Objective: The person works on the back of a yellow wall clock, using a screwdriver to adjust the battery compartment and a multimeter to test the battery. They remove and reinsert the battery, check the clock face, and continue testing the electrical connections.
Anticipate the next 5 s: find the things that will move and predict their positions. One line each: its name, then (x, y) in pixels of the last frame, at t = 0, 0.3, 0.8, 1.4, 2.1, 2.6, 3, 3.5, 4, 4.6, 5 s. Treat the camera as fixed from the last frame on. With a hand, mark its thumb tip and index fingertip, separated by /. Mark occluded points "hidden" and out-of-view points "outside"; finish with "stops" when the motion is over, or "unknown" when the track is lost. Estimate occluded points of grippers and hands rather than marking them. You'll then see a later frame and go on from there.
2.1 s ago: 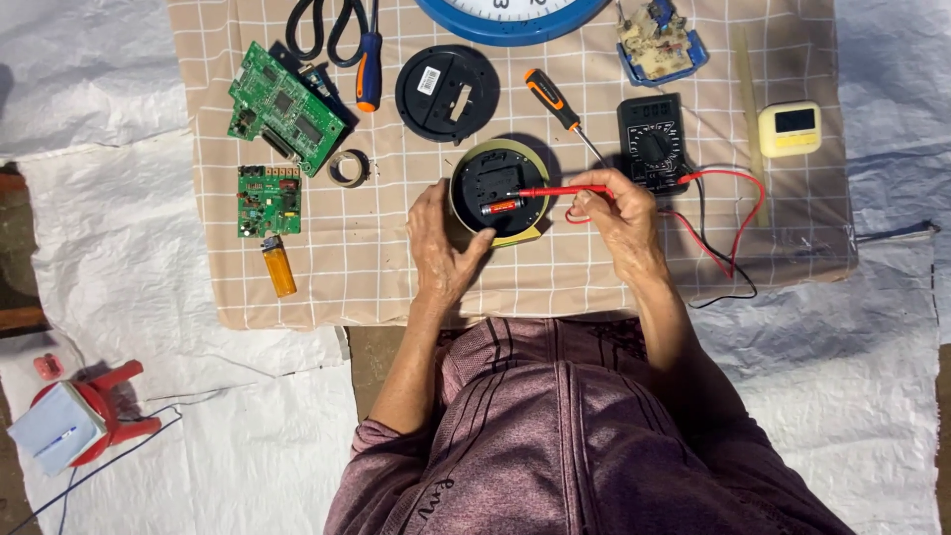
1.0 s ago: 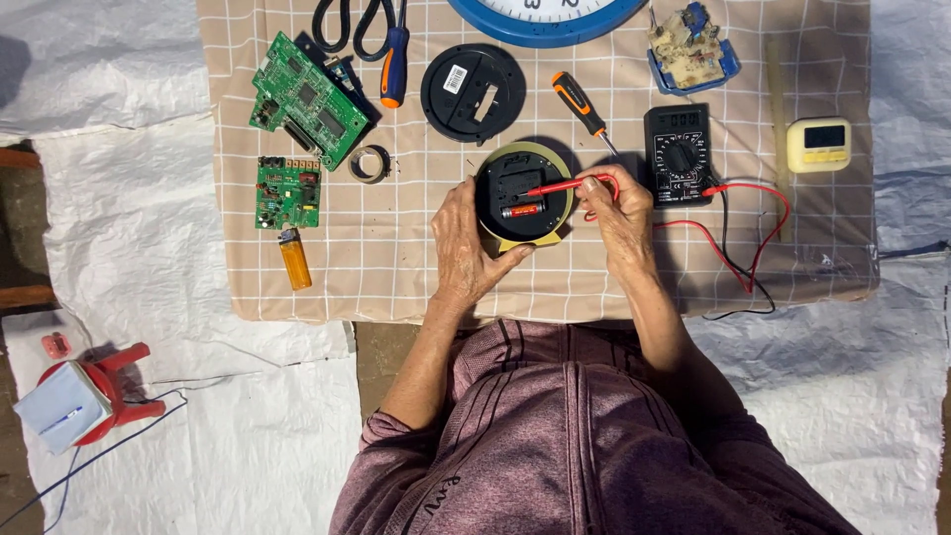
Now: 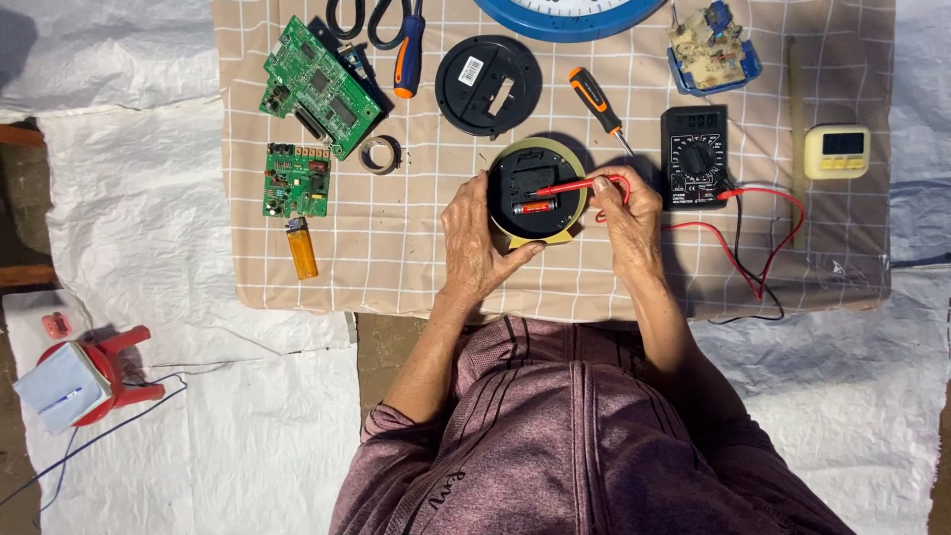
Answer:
red multimeter probe: (574, 186) (572, 185) (578, 178) (607, 182) (628, 184) (620, 209) (616, 220) stops
tiny dark screw: (481, 156) (481, 156) (481, 156) hidden hidden hidden hidden (504, 200) (526, 170) hidden hidden
left hand: (547, 247)/(486, 170) (548, 247)/(487, 170) (449, 214)/(438, 197) (479, 147)/(481, 152) (464, 167)/(466, 160) (468, 191)/(474, 182) (481, 195)/(486, 194) (493, 195)/(501, 202) (462, 184)/(476, 184) (461, 195)/(471, 190) (463, 196)/(471, 189)
right hand: (595, 180)/(590, 179) (598, 180)/(593, 178) (609, 176)/(604, 173) (644, 179)/(634, 176) (641, 195)/(648, 181) (635, 212)/(647, 187) (592, 209)/(593, 186) (507, 202)/(500, 195) (531, 161)/(528, 161) (512, 172)/(518, 174) (512, 168)/(519, 173)

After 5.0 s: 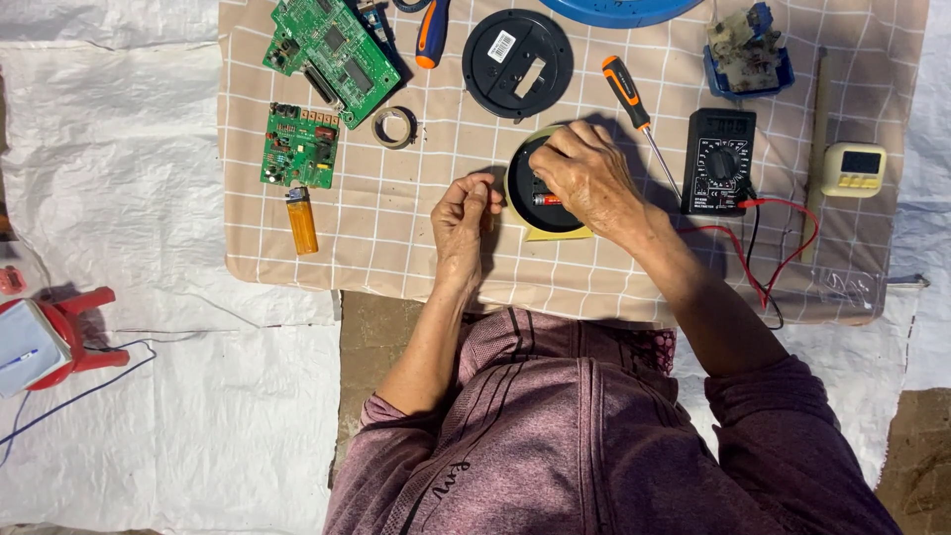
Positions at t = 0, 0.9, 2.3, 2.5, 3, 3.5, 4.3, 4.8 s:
orange and black screwdriver: (630, 98) (630, 98) (630, 83) (630, 84) (631, 90) (671, 60) (604, 119) (581, 128)
left hand: (482, 186)/(491, 181) (482, 190)/(492, 184) (537, 209)/(533, 186) (551, 211)/(540, 179) (553, 211)/(541, 177) (538, 212)/(529, 181) (510, 204)/(505, 184) (503, 205)/(502, 187)
right hand: (535, 162)/(542, 169) (534, 162)/(545, 173) (626, 124)/(633, 114) (627, 125)/(635, 115) (631, 108)/(655, 93) (664, 85)/(680, 76) (586, 147)/(612, 109) (570, 158)/(584, 126)

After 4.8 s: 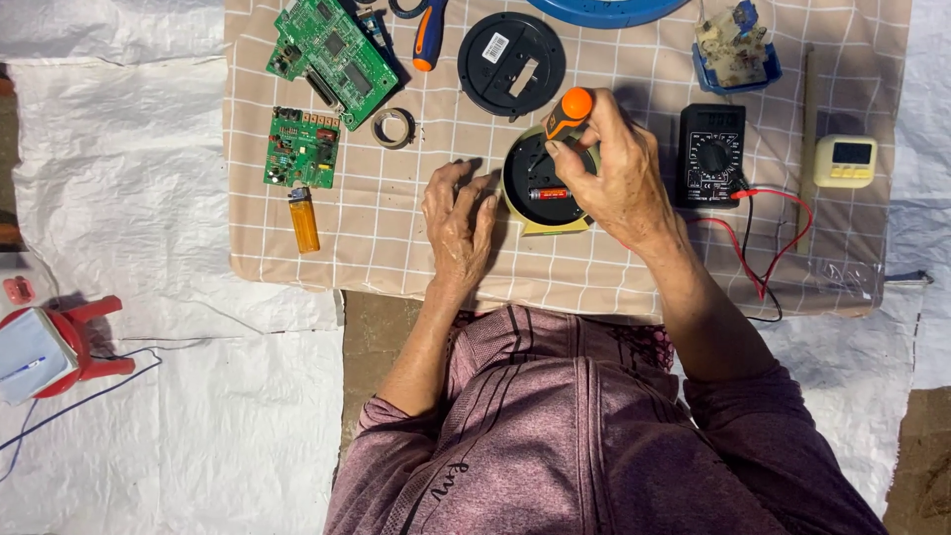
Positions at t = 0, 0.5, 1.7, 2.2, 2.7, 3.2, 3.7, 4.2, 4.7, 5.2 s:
orange and black screwdriver: (566, 117) (565, 122) (581, 122) (581, 122) (573, 124) (576, 123) (587, 107) (566, 111) (576, 114) (574, 119)
left hand: (496, 197)/(494, 181) (497, 193)/(496, 176) (560, 162)/(565, 136) (556, 157)/(568, 134) (553, 152)/(569, 129) (556, 154)/(573, 135) (565, 163)/(569, 111) (562, 151)/(566, 120) (564, 151)/(570, 125) (561, 152)/(574, 126)
right hand: (556, 146)/(568, 114) (550, 151)/(558, 109) (569, 137)/(593, 108) (582, 133)/(574, 85) (599, 124)/(575, 91) (584, 125)/(565, 76) (565, 96)/(614, 99) (566, 116)/(580, 101) (568, 121)/(586, 92) (588, 121)/(568, 93)

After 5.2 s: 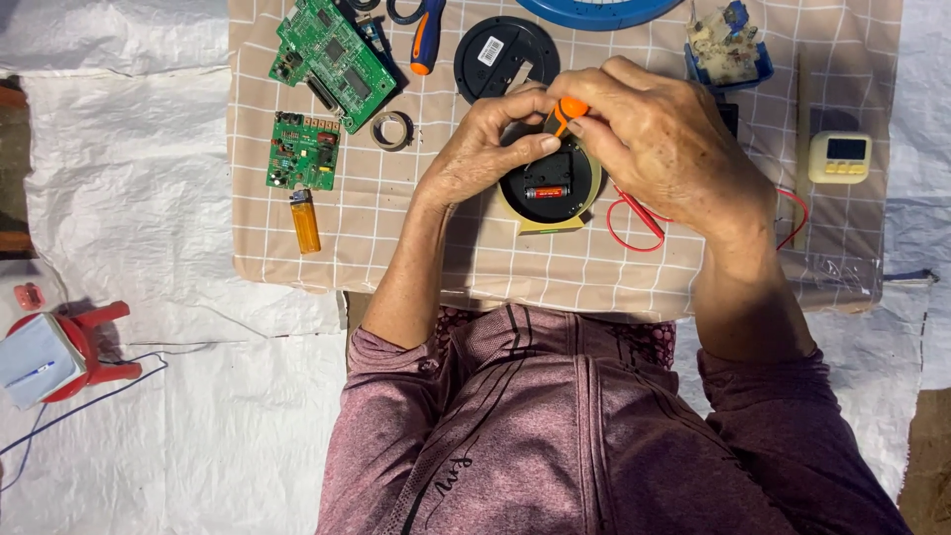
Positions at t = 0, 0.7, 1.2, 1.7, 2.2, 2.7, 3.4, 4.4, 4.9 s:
right hand: (582, 118)/(560, 90) (557, 117)/(592, 107) (570, 119)/(581, 88) (565, 132)/(562, 83) (570, 130)/(566, 77) (577, 131)/(555, 87) (564, 124)/(580, 109) (570, 121)/(562, 97) (571, 129)/(557, 98)

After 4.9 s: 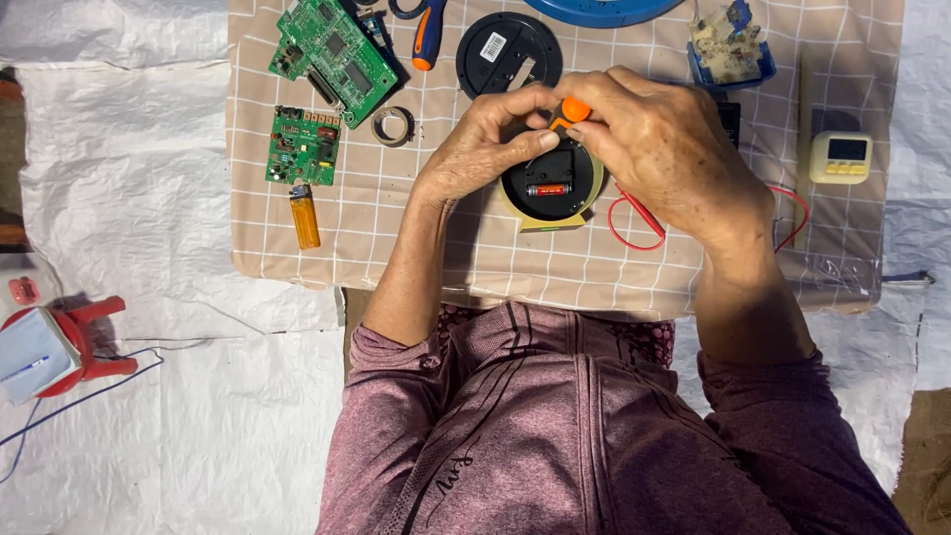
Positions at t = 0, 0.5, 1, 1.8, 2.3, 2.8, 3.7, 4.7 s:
orange and black screwdriver: (568, 116) (568, 117) (565, 118) (565, 122) (616, 89) (656, 115) (596, 79) (639, 46)
left hand: (556, 145)/(568, 122) (558, 154)/(570, 122) (557, 155)/(570, 122) (518, 118)/(524, 96) (511, 178)/(509, 141) (498, 182)/(493, 157) (499, 180)/(497, 158) (510, 188)/(503, 165)
right hand: (576, 127)/(563, 95) (557, 122)/(579, 104) (570, 125)/(554, 90) (550, 127)/(582, 119) (649, 78)/(666, 55) (671, 150)/(687, 131) (616, 104)/(633, 67) (643, 220)/(648, 213)

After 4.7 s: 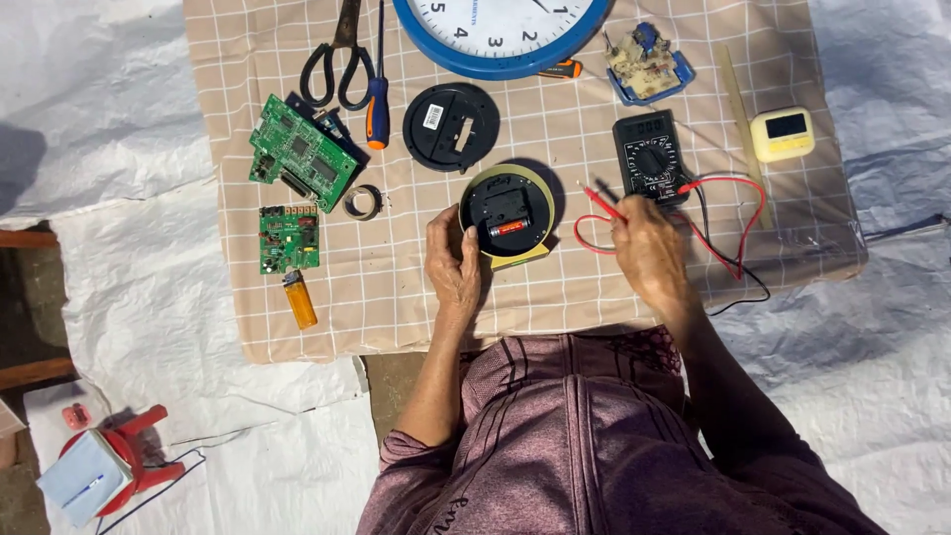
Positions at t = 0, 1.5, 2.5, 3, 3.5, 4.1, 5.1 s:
red multimeter probe: (606, 207) (536, 199) (536, 201) (535, 201) (535, 200) (537, 201) (544, 197)
right hand: (616, 223)/(620, 215) (558, 192)/(551, 190) (554, 195)/(547, 194) (554, 197)/(546, 194) (554, 197)/(546, 194) (557, 195)/(550, 195) (572, 187)/(562, 186)

